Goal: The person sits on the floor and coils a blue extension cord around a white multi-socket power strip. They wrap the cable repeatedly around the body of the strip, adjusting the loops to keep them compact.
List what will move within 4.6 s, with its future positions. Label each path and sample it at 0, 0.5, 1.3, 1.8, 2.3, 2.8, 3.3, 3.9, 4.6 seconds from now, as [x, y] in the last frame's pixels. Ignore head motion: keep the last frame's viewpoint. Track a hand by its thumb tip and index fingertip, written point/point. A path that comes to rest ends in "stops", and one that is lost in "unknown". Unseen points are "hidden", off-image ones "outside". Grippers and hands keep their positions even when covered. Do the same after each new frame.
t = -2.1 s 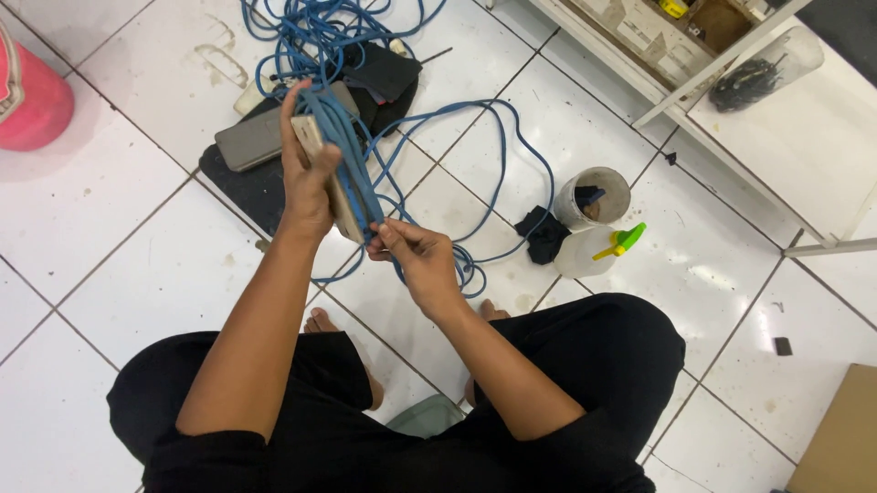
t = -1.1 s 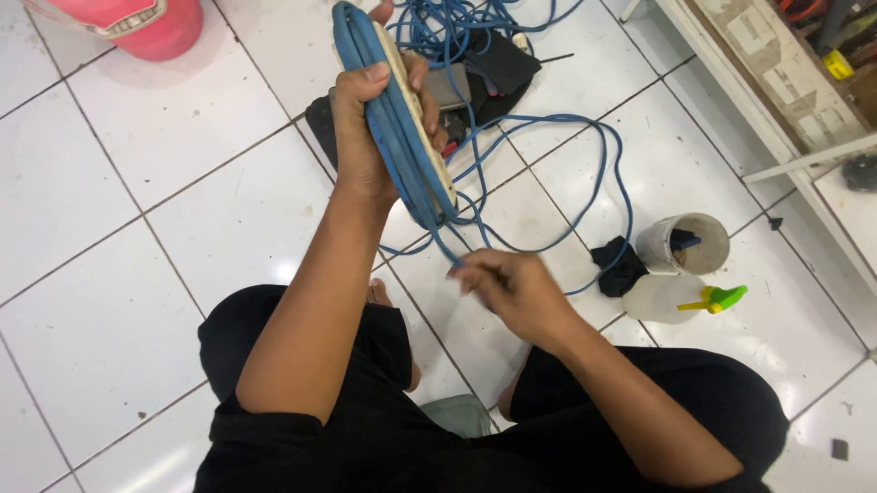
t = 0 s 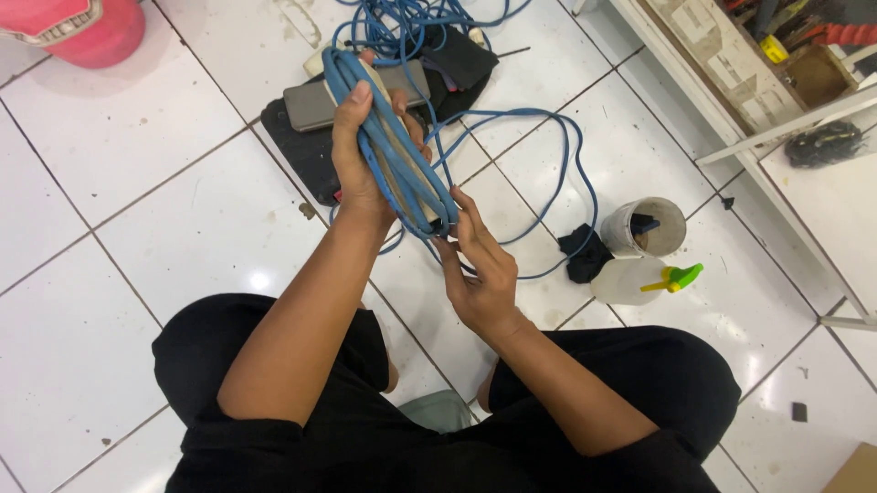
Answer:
white power strip: [393, 144] [391, 150] [466, 176] [595, 116] [505, 201] [418, 261] [434, 227] [452, 207] [511, 186]
blue extension cord: [408, 185] [413, 180] [462, 203] [540, 186] [482, 214] [402, 218] [430, 188] [437, 175] [468, 162]
left hand: [361, 92]/[372, 58] [381, 102]/[355, 80] [492, 178]/[490, 93] [518, 273]/[531, 266] [455, 233]/[450, 225] [431, 162]/[399, 177] [431, 153]/[395, 188] [410, 164]/[408, 157] [432, 167]/[413, 163]
right hand: [437, 240]/[452, 210] [437, 232]/[446, 212] [430, 232]/[442, 199] [529, 147]/[532, 133] [491, 285]/[473, 226] [421, 287]/[437, 221] [464, 227]/[464, 186] [481, 214]/[492, 170] [547, 154]/[552, 144]

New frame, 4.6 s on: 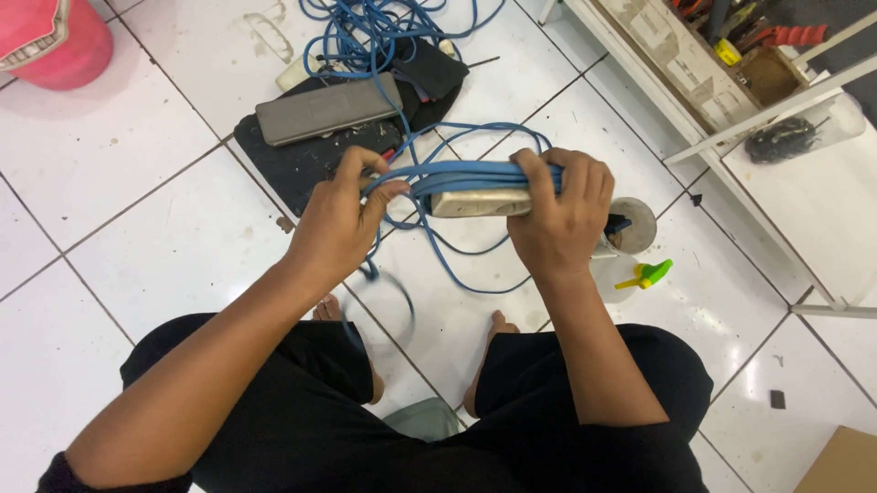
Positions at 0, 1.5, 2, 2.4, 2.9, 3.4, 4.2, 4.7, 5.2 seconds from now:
white power strip: [482, 196] [527, 179] [607, 175] [634, 169] [483, 188] [478, 200] [447, 226] [473, 191] [473, 198]
blue extension cord: [438, 174] [465, 139] [520, 151] [519, 209] [450, 156] [443, 172] [439, 191] [436, 169] [443, 178]
left hand: [403, 180]/[385, 177] [430, 213]/[423, 190] [395, 218]/[370, 243] [336, 212]/[312, 187] [433, 184]/[420, 165] [421, 172]/[422, 184] [412, 167]/[432, 172] [409, 182]/[411, 186] [421, 183]/[416, 192]
right hand: [515, 163]/[518, 153] [484, 218]/[544, 161] [513, 194]/[581, 172] [515, 178]/[582, 166] [484, 191]/[528, 162] [473, 183]/[521, 168] [443, 222]/[483, 176] [456, 208]/[518, 154] [446, 220]/[512, 155]

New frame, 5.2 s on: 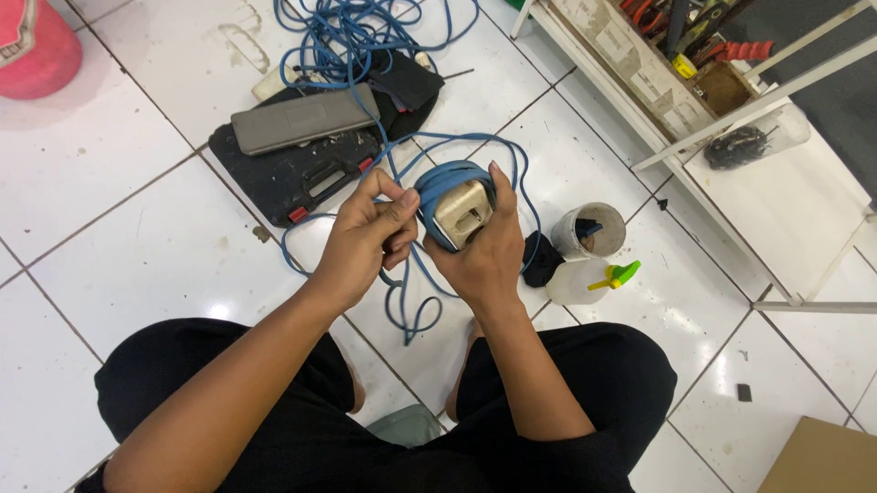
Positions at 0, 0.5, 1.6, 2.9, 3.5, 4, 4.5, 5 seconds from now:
white power strip: [460, 208] [467, 210] [495, 224] [482, 235] [533, 212] [532, 214] stops
blue extension cord: [432, 189] [448, 196] [481, 203] [473, 234] [496, 227] [506, 229] [499, 233] [499, 231]
left hand: [411, 194]/[406, 202] [435, 205]/[432, 217] [447, 208]/[447, 214] [459, 225]/[460, 238] [498, 271]/[470, 202] [478, 264]/[487, 222] [468, 263]/[474, 237] [483, 268]/[474, 222]
right hand: [435, 229]/[497, 166] [428, 216]/[481, 165] [464, 203]/[545, 162] [498, 186]/[520, 167] [587, 170]/[603, 179] [584, 162]/[591, 170] [561, 157]/[566, 170] [560, 168]/[579, 170]

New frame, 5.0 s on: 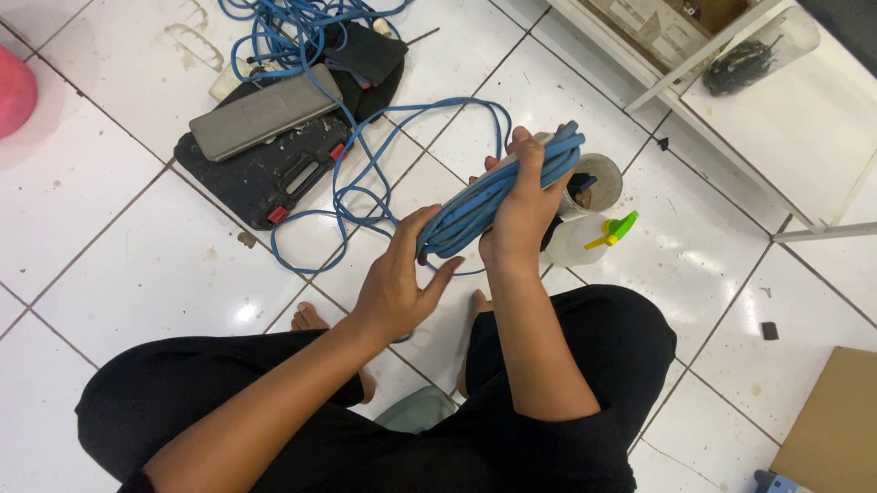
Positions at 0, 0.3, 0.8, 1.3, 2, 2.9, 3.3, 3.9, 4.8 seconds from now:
white power strip: [499, 192] [505, 181] [511, 184] [481, 170] [484, 118] [480, 143] [391, 221] [403, 248] [405, 255]
blue extension cord: [469, 212] [471, 212] [479, 222] [471, 226] [436, 168] [445, 185] [415, 224] [368, 220] [368, 236]
left hand: [458, 254]/[439, 207] [429, 251]/[435, 214] [447, 278]/[447, 290] [452, 287]/[465, 296] [407, 221]/[406, 212] [384, 204]/[395, 249] [410, 235]/[402, 248] [362, 226]/[349, 229] [373, 213]/[338, 200]
right hand: [524, 132]/[551, 130] [536, 127]/[566, 127] [520, 122]/[579, 92] [504, 118]/[517, 42] [434, 98]/[517, 54] [549, 65]/[525, 70] [377, 201]/[333, 104] [337, 251]/[362, 210] [355, 271]/[387, 220]

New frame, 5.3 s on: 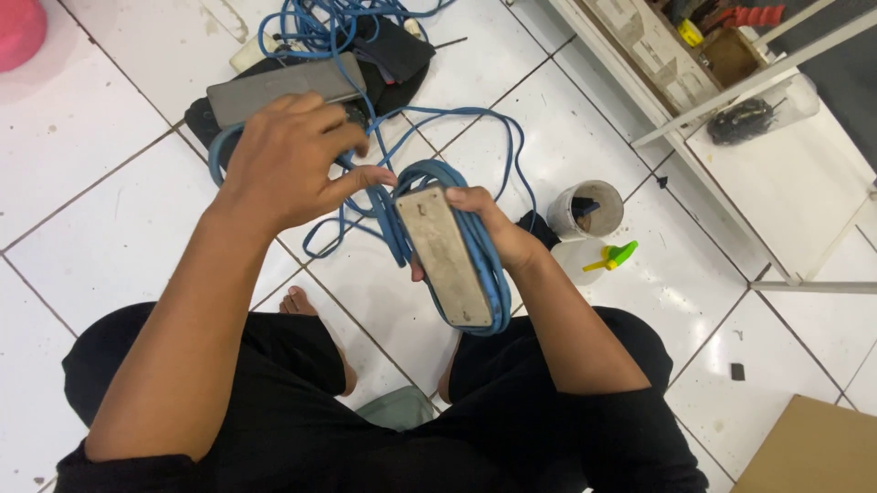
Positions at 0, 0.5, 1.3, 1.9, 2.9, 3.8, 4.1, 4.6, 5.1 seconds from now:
white power strip: [447, 255] [458, 237] [460, 198] [424, 223] [430, 254] [471, 210] [499, 154] [533, 149] [492, 179]
blue extension cord: [391, 212] [385, 189] [410, 180] [401, 188] [400, 176] [422, 167] [444, 126] [491, 167] [478, 203]
left hand: [400, 171]/[360, 156] [273, 69]/[254, 70] [419, 192]/[426, 186] [389, 162]/[396, 166] [379, 139]/[396, 137] [200, 62]/[244, 89] [305, 153]/[329, 165] [377, 208]/[413, 231] [487, 243]/[480, 245]
right hand: [436, 188]/[396, 230] [481, 177]/[391, 194] [500, 143]/[429, 109] [394, 193]/[414, 140] [412, 211]/[373, 215] [434, 237]/[475, 184] [454, 167]/[533, 117] [487, 135]/[567, 105] [464, 170]/[506, 140]

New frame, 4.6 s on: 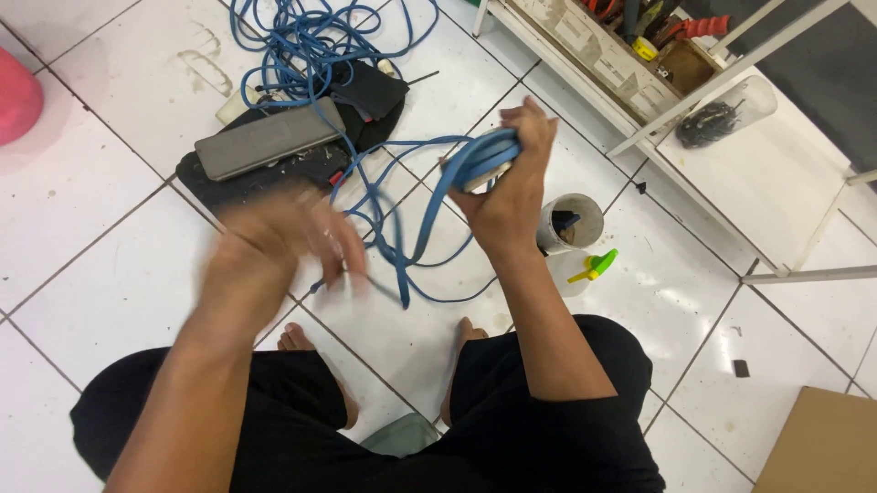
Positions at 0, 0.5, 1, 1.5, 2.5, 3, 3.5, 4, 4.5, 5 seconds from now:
white power strip: [482, 164] [447, 195] [464, 188] [431, 217] [442, 203] [523, 175] [531, 176] [439, 230] [408, 245] [503, 175]
blue extension cord: [445, 185] [433, 219] [440, 214] [414, 218] [423, 216] [464, 206] [461, 234] [436, 240] [408, 233] [465, 224]
left hand: [328, 232]/[368, 250] [440, 255]/[437, 259] [413, 247]/[405, 274] [379, 215]/[396, 260] [406, 222]/[409, 282] [437, 256]/[439, 236] [435, 260]/[428, 252] [387, 245]/[393, 234] [368, 215]/[359, 205] [435, 292]/[445, 249]
right hand: [439, 156]/[506, 122] [421, 190]/[456, 159] [409, 214]/[468, 141] [403, 244]/[433, 154] [424, 223]/[460, 121] [528, 138]/[578, 106] [579, 149]/[584, 96] [428, 265]/[413, 141] [395, 243]/[370, 182] [496, 162]/[549, 102]

